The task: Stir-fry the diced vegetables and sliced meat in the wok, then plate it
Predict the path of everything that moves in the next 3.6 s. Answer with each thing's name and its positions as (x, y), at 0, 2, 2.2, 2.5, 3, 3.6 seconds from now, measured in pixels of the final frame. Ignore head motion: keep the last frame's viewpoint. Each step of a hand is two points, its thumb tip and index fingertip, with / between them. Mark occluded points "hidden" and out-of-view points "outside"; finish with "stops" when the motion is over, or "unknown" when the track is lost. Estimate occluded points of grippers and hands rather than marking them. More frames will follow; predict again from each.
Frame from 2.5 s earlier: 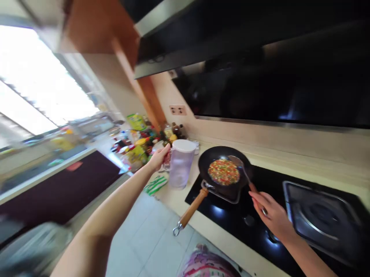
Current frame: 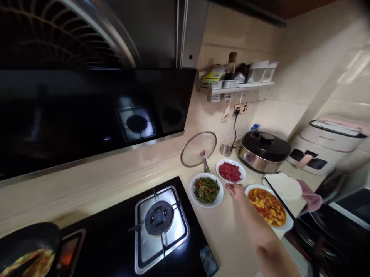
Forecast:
black wok with wooden handle: (28, 251) (28, 251) (28, 251) (28, 251) outside (48, 262)

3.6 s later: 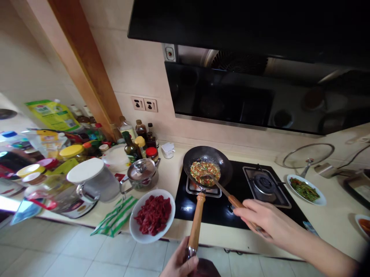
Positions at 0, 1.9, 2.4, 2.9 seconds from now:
metal spatula with wooden handle: (229, 197) (237, 181) (230, 164) (231, 192)
right hand: (244, 218)/(234, 219) (246, 179)/(246, 177) (235, 171)/(231, 168) (253, 211)/(240, 210)

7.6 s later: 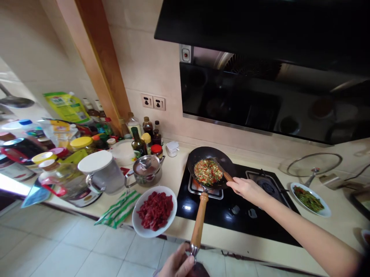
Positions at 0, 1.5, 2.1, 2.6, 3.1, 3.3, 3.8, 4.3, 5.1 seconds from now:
metal spatula with wooden handle: (226, 175) (223, 161) (219, 166) (230, 165) (220, 182) (233, 196) (232, 170) (237, 176) (243, 176)
right hand: (234, 186)/(227, 186) (229, 167)/(226, 165) (225, 176)/(220, 176) (240, 159)/(240, 160) (230, 194)/(222, 192) (249, 216)/(237, 213) (240, 171)/(239, 171) (248, 177)/(248, 176) (255, 173)/(253, 173)

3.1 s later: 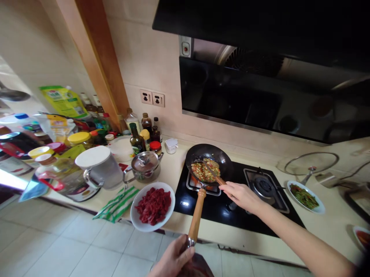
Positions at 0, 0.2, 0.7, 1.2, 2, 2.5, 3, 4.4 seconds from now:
metal spatula with wooden handle: (219, 179) (231, 193) (230, 168) (236, 174) (242, 174) (224, 190) (226, 191) hidden
white plate for meat: (153, 206) (153, 206) (153, 206) (153, 206) (153, 206) (152, 210) (159, 199) (206, 152)
sliced red meat: (154, 205) (154, 205) (154, 205) (154, 205) (154, 205) (153, 208) (160, 198) (203, 154)
left hand: (195, 248)/(190, 253) (195, 249)/(190, 254) (194, 250)/(191, 263) (193, 252)/(187, 265) (154, 232)/(152, 234) (147, 228)/(142, 220) (150, 210)/(143, 200) (201, 160)/(196, 153)
right hand: (228, 191)/(220, 189) (246, 212)/(235, 209) (238, 168)/(238, 168) (246, 175)/(246, 174) (253, 171)/(252, 171) (241, 217)/(228, 207) (236, 217)/(232, 206) (201, 156)/(200, 149)

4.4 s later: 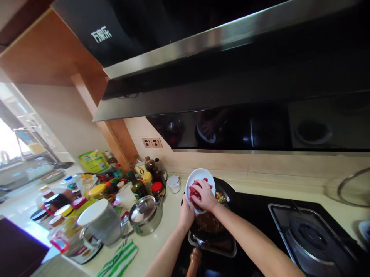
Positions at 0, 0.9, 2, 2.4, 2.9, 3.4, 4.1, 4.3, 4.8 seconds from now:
metal spatula with wooden handle: hidden (250, 248) (250, 248) (250, 248) (250, 248) (250, 248) (231, 221) (234, 195) (226, 218)
white plate for meat: (200, 190) (201, 184) (197, 183) (195, 182) (150, 247) (138, 274) stops
sliced red meat: (197, 193) (206, 209) (207, 216) (202, 212) stops
right hand: (193, 197)/(191, 187) (200, 182)/(197, 178) (204, 194)/(204, 196) (205, 192)/(200, 184) (228, 210)/(223, 208) (267, 242)/(257, 224) (240, 230)/(235, 227) (237, 191)/(237, 194) (231, 227)/(227, 218)

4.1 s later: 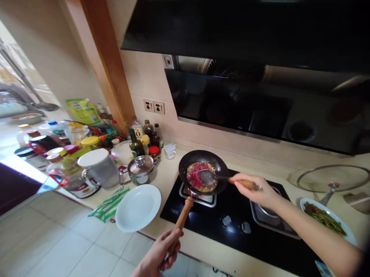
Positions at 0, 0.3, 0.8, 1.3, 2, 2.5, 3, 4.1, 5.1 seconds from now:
metal spatula with wooden handle: (228, 179) (231, 164) (222, 178) (213, 183) (215, 195) (213, 184) (228, 186) (215, 189) (201, 205)
left hand: (180, 225)/(182, 235) (177, 225)/(179, 236) (176, 222)/(177, 233) (178, 225)/(180, 235) (179, 224)/(180, 234) (179, 224)/(181, 235) (181, 225)/(181, 235) (179, 224)/(181, 235) (180, 236)/(179, 242)
right hand: (236, 184)/(231, 183) (236, 160)/(235, 162) (227, 183)/(223, 177) (220, 194)/(214, 191) (222, 214)/(216, 204) (219, 192)/(217, 188) (227, 196)/(226, 191) (224, 205)/(219, 201) (206, 224)/(198, 221)

